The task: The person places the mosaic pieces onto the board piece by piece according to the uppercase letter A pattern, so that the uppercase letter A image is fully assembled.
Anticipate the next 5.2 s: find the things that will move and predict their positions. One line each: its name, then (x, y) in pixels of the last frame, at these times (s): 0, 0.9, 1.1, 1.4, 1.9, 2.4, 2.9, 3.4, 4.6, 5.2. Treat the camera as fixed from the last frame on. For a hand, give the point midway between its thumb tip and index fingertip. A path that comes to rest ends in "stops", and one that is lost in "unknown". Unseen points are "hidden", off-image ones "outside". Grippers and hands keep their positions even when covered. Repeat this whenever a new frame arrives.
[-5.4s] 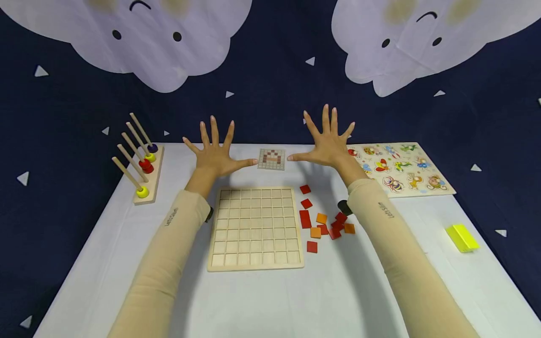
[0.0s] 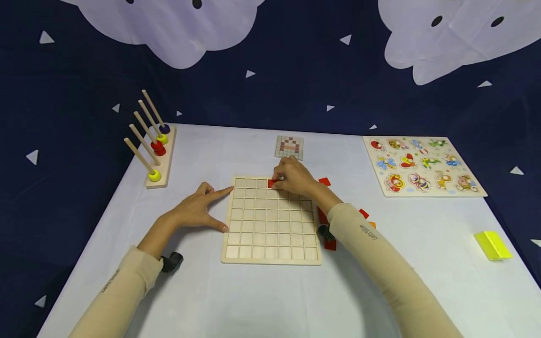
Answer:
red square mosaic tile: (325, 181) (325, 181) (325, 182) (327, 184) (325, 185) (311, 186) (290, 189) (275, 191) (261, 193) (261, 193)
right hand: (274, 187) (323, 184) (327, 184) (328, 186) (327, 186) (313, 187) (292, 190) (276, 193) (274, 191) (321, 197)

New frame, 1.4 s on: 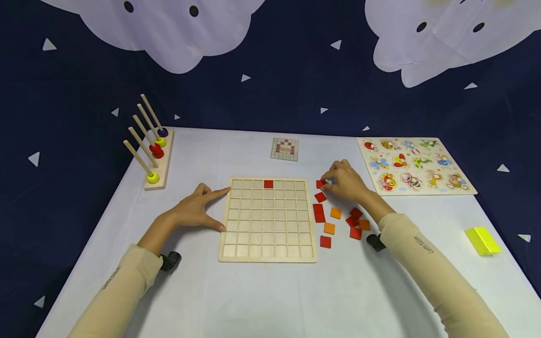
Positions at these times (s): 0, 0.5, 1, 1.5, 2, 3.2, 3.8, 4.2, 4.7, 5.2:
red square mosaic tile: (321, 184) (320, 185) (305, 185) (285, 188) (271, 191) (257, 193) stops
red square mosaic tile: (320, 197) (320, 197) (320, 197) (320, 197) (320, 197) (320, 197) (320, 197) (321, 198) (319, 196) (299, 195)
right hand: (323, 185) (322, 186) (308, 187) (288, 189) (272, 193) (270, 190) (316, 196) (325, 199) (322, 198) (302, 198)

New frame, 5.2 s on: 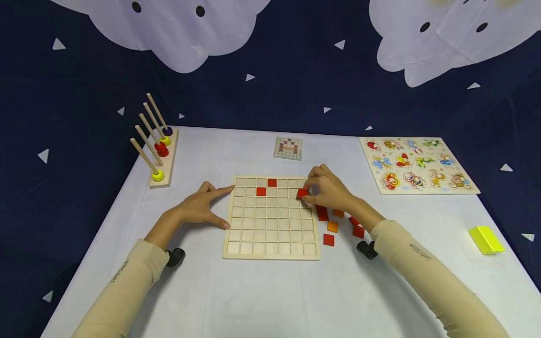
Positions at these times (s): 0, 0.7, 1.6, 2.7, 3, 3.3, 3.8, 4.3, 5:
red square mosaic tile: (302, 193) (270, 197) (249, 201) stops
red square mosaic tile: (321, 208) (321, 208) (321, 208) (321, 208) (321, 207) (320, 206) (314, 202) (285, 206) (255, 210)
right hand: (305, 196) (272, 200) (252, 203) (317, 202) (324, 207) (323, 208) (318, 205) (287, 209) (257, 211)

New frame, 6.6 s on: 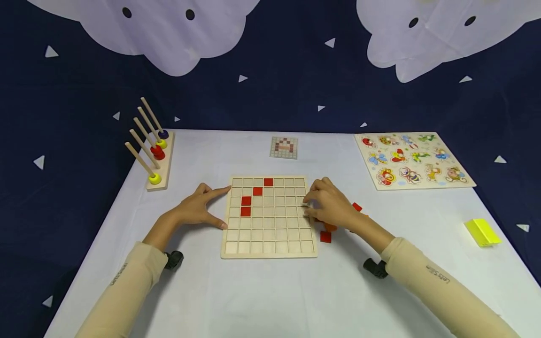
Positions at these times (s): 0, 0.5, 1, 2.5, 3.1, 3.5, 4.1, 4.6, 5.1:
red square mosaic tile: (320, 217) (320, 217) (318, 213) (249, 222) stops
red square mosaic tile: (325, 237) (325, 237) (325, 237) (325, 237) (325, 237) (326, 236) (326, 236) (327, 235) (317, 218)
right hand: (305, 209) (321, 219) (321, 216) (251, 224) (247, 224) (272, 223) (323, 238) (327, 239) (318, 222)

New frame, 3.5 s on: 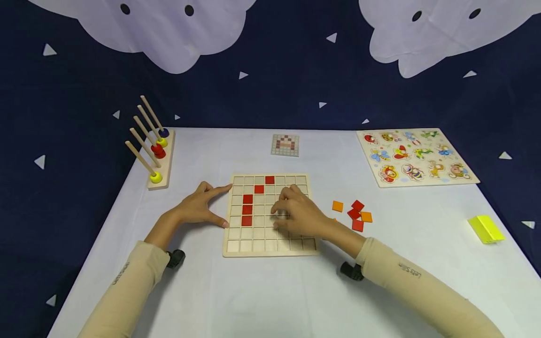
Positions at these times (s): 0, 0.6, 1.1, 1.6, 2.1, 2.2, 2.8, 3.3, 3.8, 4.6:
red square mosaic tile: (328, 234) (328, 234) (329, 233) (319, 216) (298, 199) (294, 197) (282, 188) stops
right hand: (274, 221) (325, 236) (329, 237) (320, 220) (298, 201) (294, 198) (282, 190) (279, 192) (297, 192) (341, 210)

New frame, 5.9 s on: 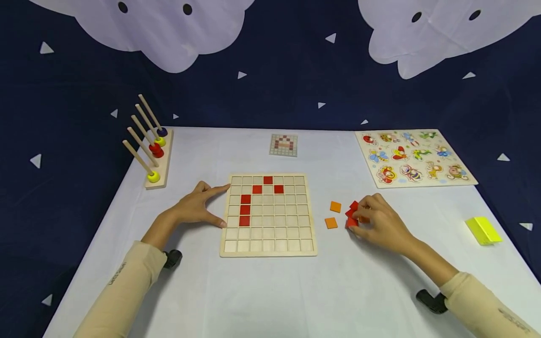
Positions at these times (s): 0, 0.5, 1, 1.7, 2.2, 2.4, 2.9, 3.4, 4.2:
red square mosaic tile: (352, 223) (318, 210) (294, 198) stops
red square mosaic tile: (351, 213) hidden hidden hidden hidden (351, 214) (350, 214) (345, 214) (303, 212)
right hand: (353, 225) (319, 212) (295, 201) (295, 198) (342, 209) (351, 216) (355, 220) (351, 218) (307, 213)

